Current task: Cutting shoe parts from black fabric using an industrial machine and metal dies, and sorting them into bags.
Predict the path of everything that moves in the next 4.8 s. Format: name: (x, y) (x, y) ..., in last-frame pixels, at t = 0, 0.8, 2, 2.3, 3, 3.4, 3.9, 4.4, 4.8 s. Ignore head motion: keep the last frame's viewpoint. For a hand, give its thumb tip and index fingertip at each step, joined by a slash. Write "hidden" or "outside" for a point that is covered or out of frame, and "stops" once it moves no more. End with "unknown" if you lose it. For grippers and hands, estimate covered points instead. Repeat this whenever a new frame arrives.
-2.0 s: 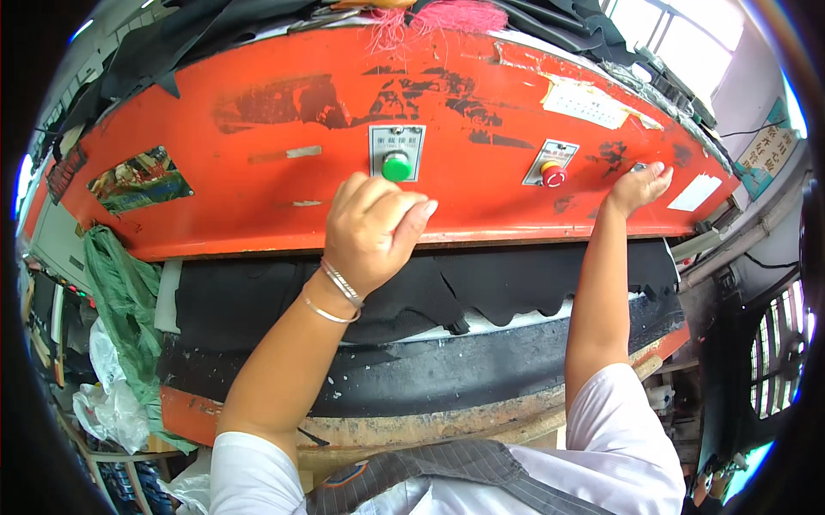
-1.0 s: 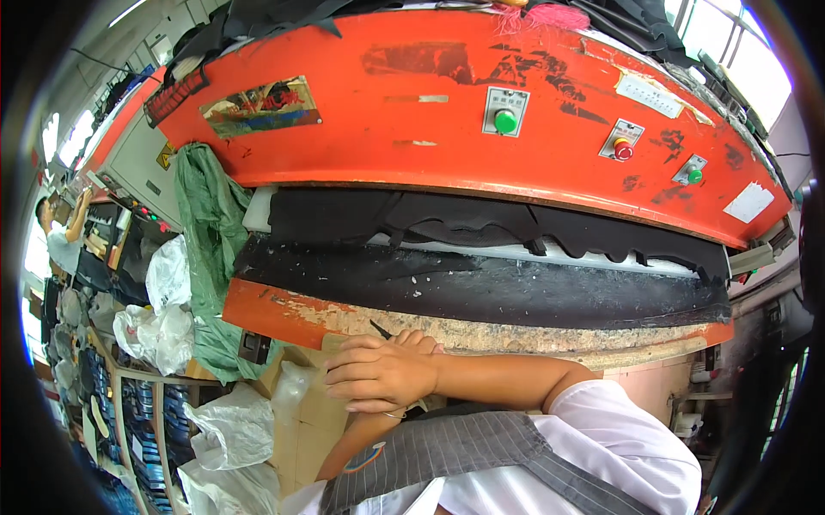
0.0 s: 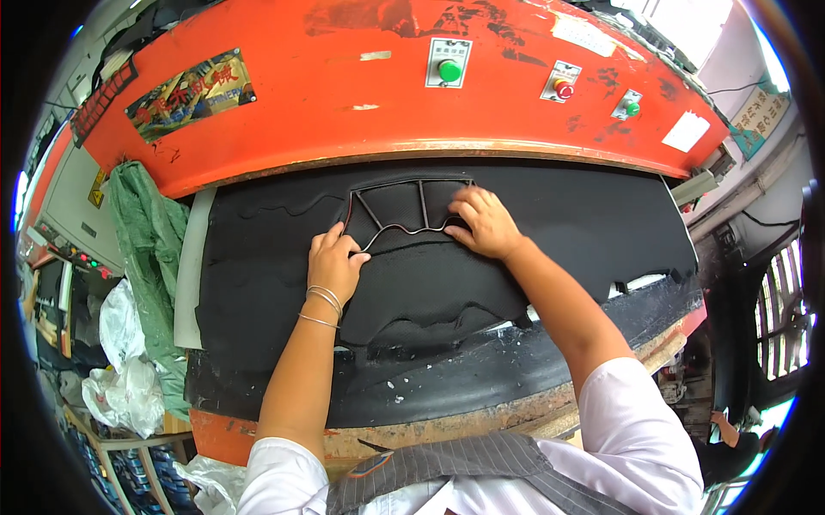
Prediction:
metal cutting die: (410, 209) (400, 198) (599, 226) (623, 227) (623, 227) (623, 227) (623, 227) (622, 234) (646, 243)
black fabric sheet: (445, 257) (445, 257) (445, 257) (445, 257) (585, 207) (568, 221) (547, 236) (538, 237) (539, 250)
left hand: (362, 256)/(353, 251) (362, 255)/(354, 251) (545, 292)/(539, 260) (552, 279)/(545, 248) (533, 285)/(526, 281) (534, 268)/(522, 271) (537, 274)/(531, 274) (536, 280)/(528, 283) (551, 301)/(542, 301)
right hand: (450, 231)/(452, 203) (436, 220)/(441, 175) (606, 209)/(599, 214) (650, 232)/(658, 217) (679, 236)/(670, 241) (669, 233)/(671, 237) (648, 240)/(652, 218) (634, 245)/(636, 234) (645, 271)/(651, 262)

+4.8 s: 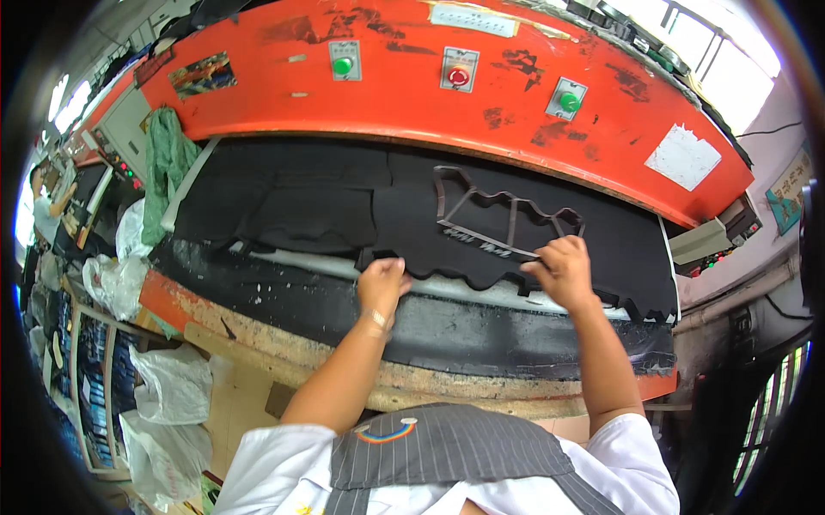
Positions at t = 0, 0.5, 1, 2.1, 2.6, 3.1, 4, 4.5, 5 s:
metal cutting die: (508, 220) (443, 225) (440, 224) hidden hidden hidden (442, 217) (449, 198) (487, 141)
black fabric sheet: (419, 219) (437, 200) stops
sliding press table with wooden handle: (406, 328) (406, 328) (406, 328) (406, 328) (406, 328) (418, 255) (405, 322) stops
left hand: (402, 263)/(397, 263) (391, 254)/(380, 242) (389, 247)/(382, 238) (283, 120)/(288, 124) (366, 275)/(358, 279) (386, 310)/(384, 306) (395, 241)/(393, 234) (417, 218)/(393, 183) (421, 227)/(414, 202)
right hand: (526, 269)/(540, 262) (468, 266)/(477, 258) (495, 267)/(512, 243) (608, 120)/(634, 112) (471, 268)/(474, 248) (458, 335)/(471, 314) (463, 260)/(463, 242) (486, 216)/(488, 217) (527, 173)/(529, 176)

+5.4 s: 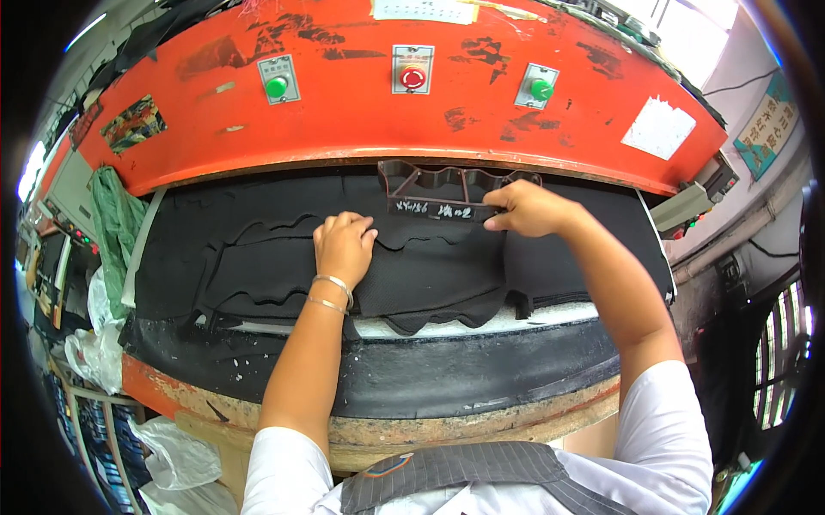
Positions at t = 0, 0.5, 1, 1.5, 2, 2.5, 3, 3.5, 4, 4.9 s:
metal cutting die: (454, 193) (423, 196) (421, 196) (422, 194) (427, 200) (429, 208) hidden hidden hidden (426, 201)
sliding press table with wooden handle: (406, 377) (406, 377) (406, 377) (406, 377) (406, 377) (406, 377) (406, 377) (402, 355) (421, 345) (498, 366)
left hand: (375, 235)/(371, 223) (369, 236)/(358, 221) (366, 230)/(361, 222) (363, 222)/(358, 220) (368, 227)/(363, 224) (367, 225)/(364, 222) (249, 156)/(250, 171) (399, 419)/(390, 415) (420, 420)/(412, 416) (391, 229)/(388, 223)
right hand: (490, 227)/(492, 215) (440, 230)/(439, 220) (446, 227)/(447, 217) (486, 221)/(492, 187) (492, 231)/(499, 200) (489, 230)/(497, 200) (616, 116)/(642, 101) (436, 417)/(430, 383) (444, 427)/(447, 412) (438, 233)/(445, 225)

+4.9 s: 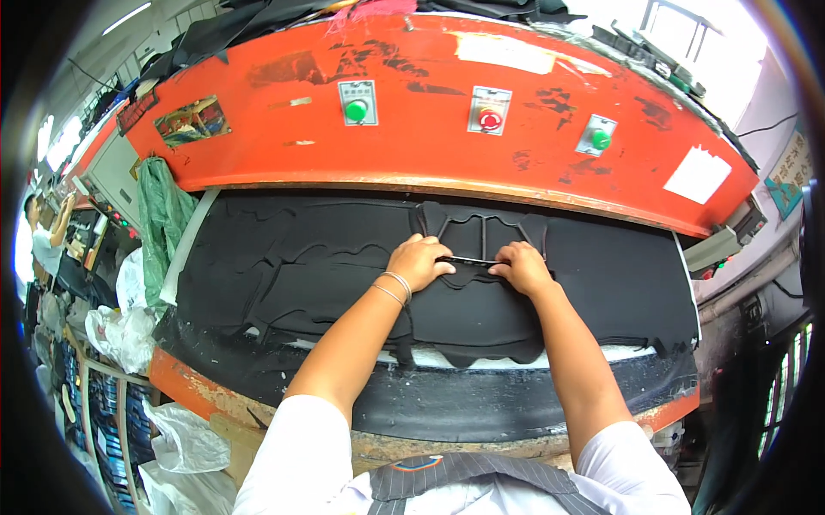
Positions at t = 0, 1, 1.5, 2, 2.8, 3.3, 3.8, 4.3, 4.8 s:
metal cutting die: (483, 237) (477, 237) (637, 161) (626, 278) (599, 292) (597, 295) (597, 285) hidden hidden
left hand: (449, 262)/(446, 254) (459, 251)/(460, 250) (476, 249)/(467, 224) (550, 313)/(548, 298) (557, 341)/(546, 323) (554, 334)/(549, 322) (555, 322)/(548, 307) (343, 155)/(298, 147) (367, 178)/(322, 161)
right hand: (491, 268)/(498, 260) (492, 282)/(502, 255) (571, 203)/(560, 192) (636, 230)/(628, 232) (634, 315)/(643, 316) (636, 336)/(650, 298) (634, 324)/(646, 289) (645, 200)/(660, 185) (587, 235)/(594, 224)

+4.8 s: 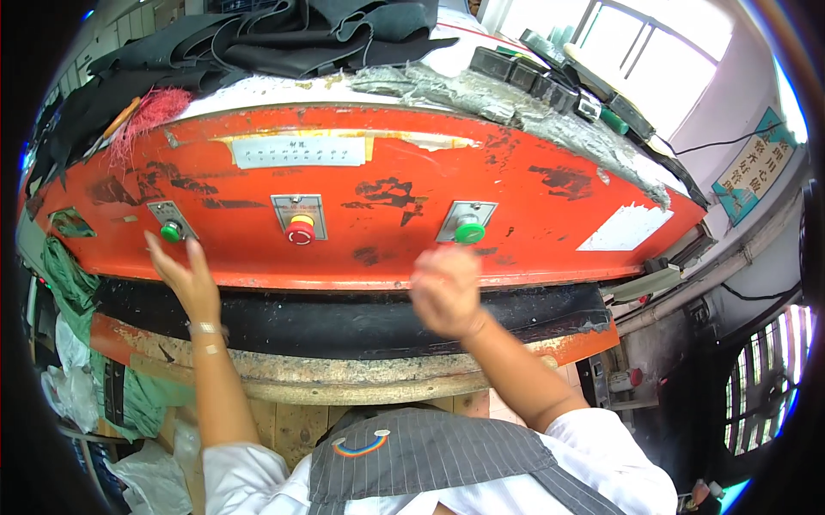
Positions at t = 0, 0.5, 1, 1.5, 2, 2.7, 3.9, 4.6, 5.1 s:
metal cutting die: hidden hidden (468, 278) (468, 331) (484, 308) (466, 269) (460, 265) stops
sliding press table with wooden handle: (355, 328) (384, 331) (410, 354) (387, 428) (387, 428) (387, 428) (387, 428) (387, 428) (378, 341)
left hand: (189, 249)/(156, 237) (396, 387)/(389, 383) (388, 391)/(375, 394) (417, 376)/(408, 371) (440, 355)/(436, 330) (404, 312)/(395, 295) (351, 273)/(344, 260) (148, 169)/(120, 168) (418, 406)/(415, 394)
right hand: (416, 291)/(417, 282) (451, 395)/(461, 369) (445, 417)/(455, 393) (478, 364)/(485, 348) (529, 329)/(529, 329) (481, 294)/(488, 288) (519, 291)/(538, 264) (419, 202)/(427, 185) (467, 411)/(469, 385)

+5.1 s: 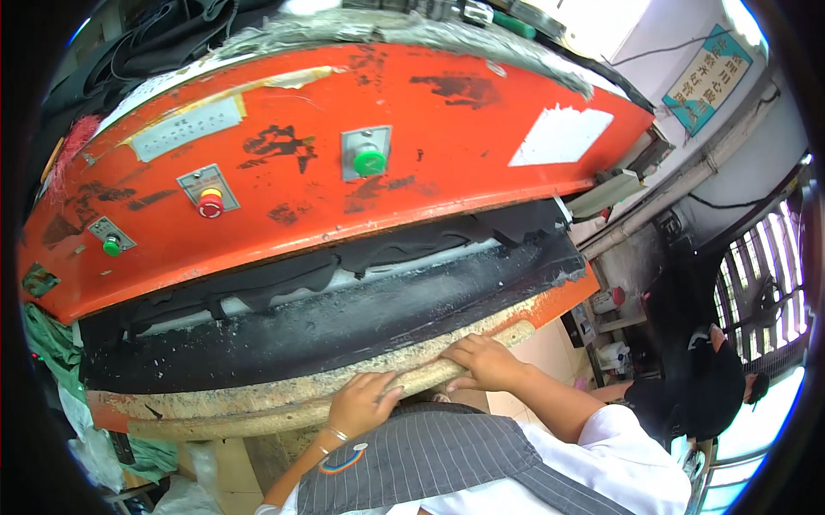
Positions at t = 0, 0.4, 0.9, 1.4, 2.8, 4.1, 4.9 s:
metal cutting die: (412, 233) (412, 233) (412, 233) (409, 238) (540, 254) (559, 245) (559, 245)
black fabric sheet: (329, 268) (329, 268) (329, 268) (329, 268) (329, 268) (329, 268) (353, 298)
sliding press table with wooden handle: (348, 328) (388, 310) (427, 392) stops
stack of cut black shoe pieces: hidden hidden (386, 224) (386, 224) (398, 240) (273, 246) (455, 376)
left hand: (394, 391)/(389, 378) (408, 371)/(398, 376) (384, 334)/(371, 319) (379, 288)/(367, 284) (425, 252)/(392, 226) (328, 224)/(289, 204) (489, 396)/(488, 372)
right hand: (447, 384)/(444, 357) (447, 376)/(448, 354) (501, 328)/(488, 314) (443, 277)/(433, 239) (546, 242)/(547, 251) (461, 307)/(450, 255) (473, 288)/(461, 277)

